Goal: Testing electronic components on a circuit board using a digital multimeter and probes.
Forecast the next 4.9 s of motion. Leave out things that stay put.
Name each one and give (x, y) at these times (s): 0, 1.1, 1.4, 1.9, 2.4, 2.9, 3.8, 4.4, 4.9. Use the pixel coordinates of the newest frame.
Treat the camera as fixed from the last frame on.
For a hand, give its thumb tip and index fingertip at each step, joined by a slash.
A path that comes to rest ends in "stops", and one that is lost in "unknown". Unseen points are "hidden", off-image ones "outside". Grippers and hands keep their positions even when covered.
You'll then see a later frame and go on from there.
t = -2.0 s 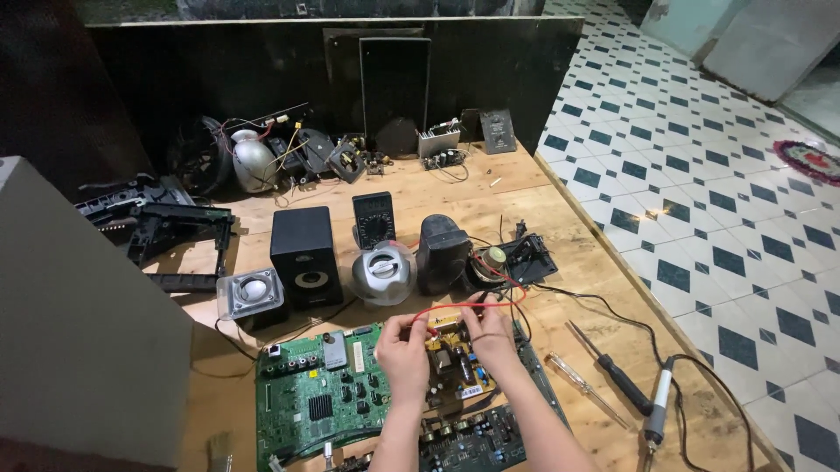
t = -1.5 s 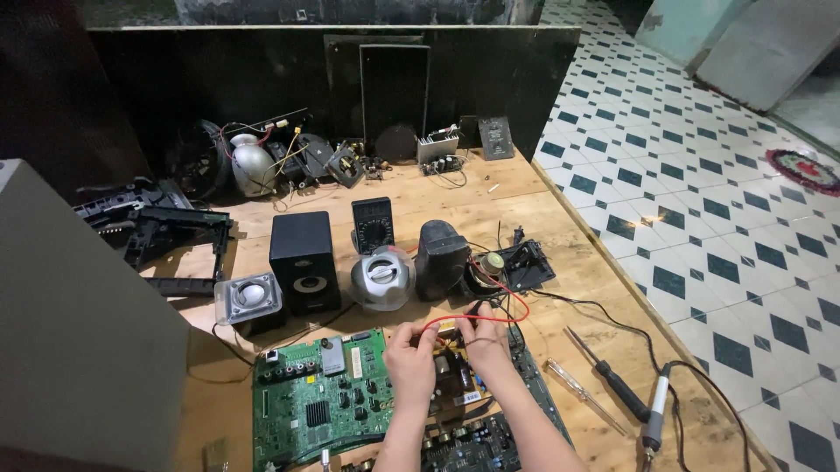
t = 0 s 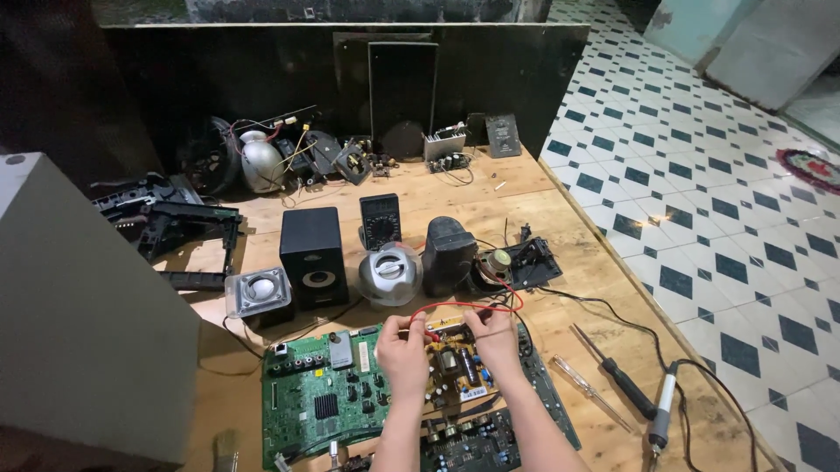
red multimeter probe: (429, 334) (410, 330) (419, 333) (422, 334) (413, 334) (422, 335) (416, 336) (417, 339) (410, 347)
black multimeter probe: (483, 316) (479, 317) (475, 320) (473, 320) (477, 318) (470, 324) (474, 323) (468, 329) (475, 351)
left hand: (421, 315)/(421, 331) (394, 311)/(398, 325) (408, 313)/(409, 328) (413, 314)/(415, 329) (402, 312)/(403, 327) (413, 315)/(414, 332) (408, 316)/(408, 332) (410, 316)/(407, 335) (403, 314)/(398, 334)
right hand: (465, 312)/(481, 338) (464, 315)/(484, 335) (456, 317)/(482, 342) (456, 319)/(463, 336) (458, 316)/(483, 340) (452, 322)/(459, 337) (454, 317)/(472, 335) (451, 330)/(462, 331) (458, 346)/(465, 346)

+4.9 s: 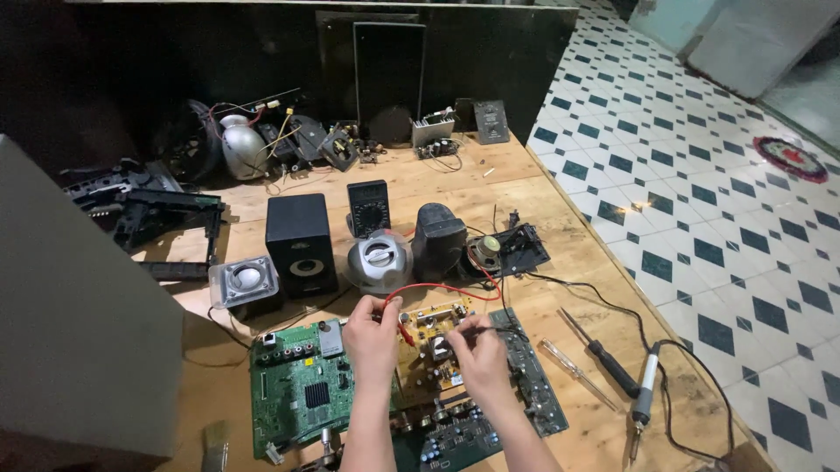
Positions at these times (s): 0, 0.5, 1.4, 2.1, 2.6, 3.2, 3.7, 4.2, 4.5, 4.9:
red multimeter probe: (403, 333) (434, 327) (420, 350) (461, 347) (463, 352) (463, 347) (462, 346) (448, 355) (441, 353) (447, 358)
black multimeter probe: (467, 336) (484, 353) (515, 348) (510, 347) (502, 347) (506, 346) (508, 346) (491, 356) stops
left hand: (396, 300)/(391, 321) (433, 304)/(434, 310) (402, 333)/(413, 329) (458, 337)/(464, 342) (462, 340)/(468, 336) (456, 335)/(460, 328) (455, 332)/(459, 325) (440, 327)/(447, 326) (431, 328)/(434, 322) (445, 333)/(447, 324)
right hand: (450, 332)/(457, 332) (462, 354)/(470, 349) (496, 342)/(499, 340) (494, 342)/(496, 343) (487, 343)/(489, 342) (490, 342)/(492, 340) (492, 342)/(494, 341) (476, 351)/(473, 353) stops

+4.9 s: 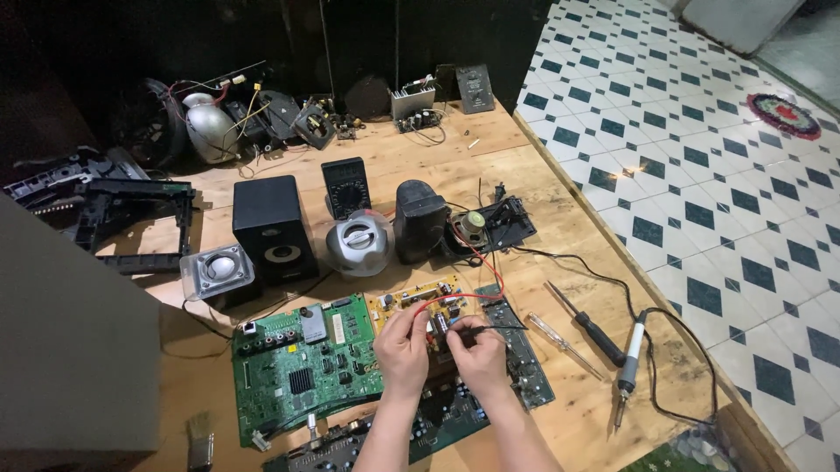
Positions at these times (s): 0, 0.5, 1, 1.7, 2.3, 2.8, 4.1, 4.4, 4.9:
red multimeter probe: (428, 338) (427, 340) (420, 335) (424, 340) (426, 344) (429, 343) (404, 331) (411, 338) (413, 338)
left hand: (425, 313)/(426, 304) (425, 313)/(426, 304) (413, 311)/(414, 303) (416, 313)/(419, 306) (420, 317)/(422, 313) (420, 318)/(424, 318) (390, 310)/(399, 307) (404, 314)/(409, 309) (406, 315)/(408, 311)
right hand: (453, 332)/(453, 332) (449, 335)/(449, 335) (445, 334)/(448, 335) (443, 335)/(444, 337) (447, 336)/(446, 334) (456, 334)/(453, 333) (453, 332)/(453, 329) (440, 338)/(441, 337) (438, 339)/(438, 340)

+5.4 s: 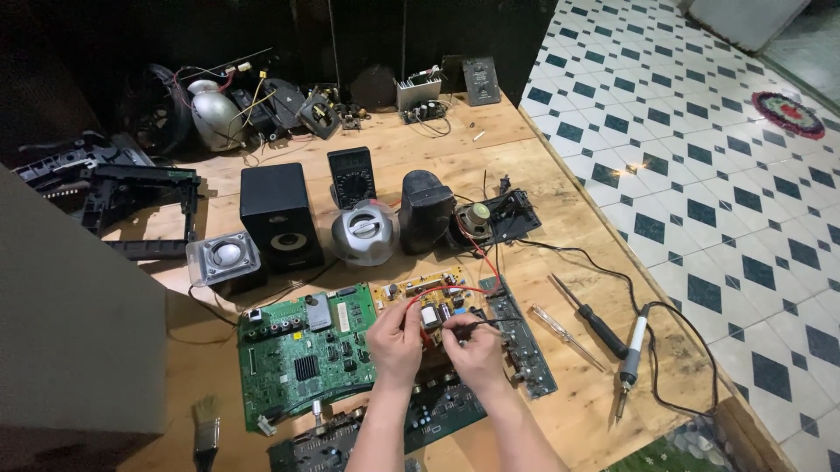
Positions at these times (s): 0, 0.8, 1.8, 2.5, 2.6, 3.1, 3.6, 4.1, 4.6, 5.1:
red multimeter probe: (423, 333) (426, 335) (422, 326) (409, 325) (411, 326) (411, 326) (400, 324) (400, 324) (402, 329) (395, 325)
black multimeter probe: (463, 328) (465, 328) (472, 327) (461, 332) (462, 332) (461, 333) (465, 333) (449, 337) (452, 325) (449, 334)
left hand: (416, 305)/(420, 303) (423, 307)/(424, 301) (413, 303)/(416, 297) (394, 300)/(396, 294) (397, 300)/(399, 295) (397, 299)/(401, 296) (381, 298)/(388, 294) (384, 299)/(385, 292) (387, 299)/(388, 292) (379, 297)/(379, 291)
right hand: (447, 328)/(445, 329) (452, 328)/(447, 326) (453, 321)/(450, 322) (443, 328)/(441, 330) (444, 327)/(443, 328) (441, 328)/(441, 328) (446, 328)/(444, 331) (427, 335)/(429, 332) (436, 325)/(435, 322) (428, 333)/(426, 328)

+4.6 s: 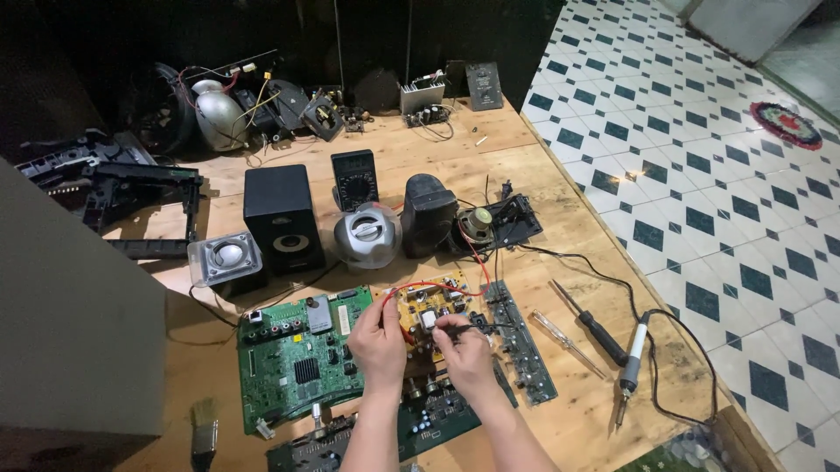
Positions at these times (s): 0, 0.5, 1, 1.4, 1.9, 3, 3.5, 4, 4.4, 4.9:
black multimeter probe: (454, 330) (450, 339) (450, 338) (449, 340) (452, 336) (434, 346) (440, 344) (439, 345) (447, 341) (437, 349)
left hand: (389, 303)/(390, 296) (382, 301)/(381, 294) (386, 301)/(387, 294) (386, 301)/(386, 294) (382, 301)/(383, 295) (392, 301)/(393, 296) (390, 302)/(392, 296) (392, 301)/(394, 294) (372, 301)/(376, 294) (381, 299)/(383, 294)
right hand: (438, 330)/(436, 327) (430, 337)/(427, 332) (429, 337)/(427, 334) (429, 337)/(427, 334) (434, 335)/(431, 334) (420, 349)/(421, 338) (426, 345)/(426, 333) (423, 347)/(422, 337) (428, 343)/(427, 332) (418, 347)/(416, 342)

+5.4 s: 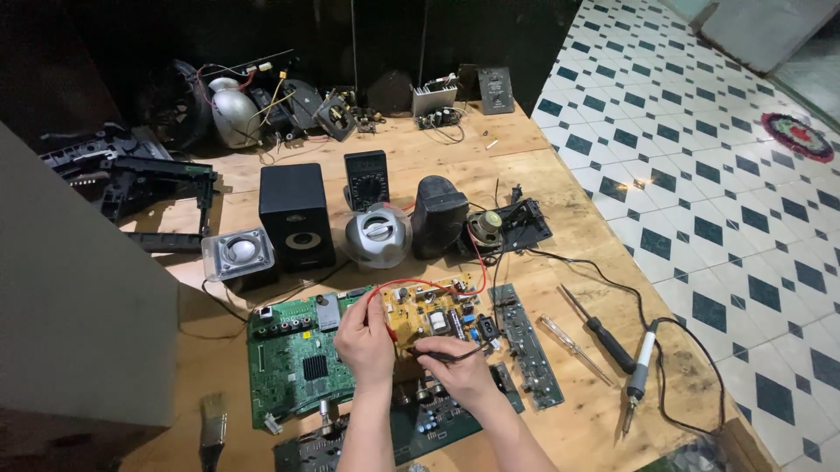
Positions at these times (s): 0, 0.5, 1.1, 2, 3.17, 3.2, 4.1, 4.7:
black multimeter probe: (438, 357) (436, 357) (445, 346) (442, 356) (434, 357) (434, 357) (453, 295) (443, 306)
left hand: (373, 299)/(375, 293) (369, 299)/(371, 291) (377, 299)/(378, 290) (394, 300)/(396, 292) (377, 301)/(375, 294) (377, 302)/(375, 295) (384, 295)/(383, 289) (377, 295)/(379, 288)
right hand: (419, 358)/(416, 347) (417, 356)/(410, 348) (428, 344)/(424, 336) (426, 351)/(419, 344) (415, 357)/(408, 347) (416, 356)/(408, 347) (438, 296)/(441, 293) (428, 305)/(424, 315)

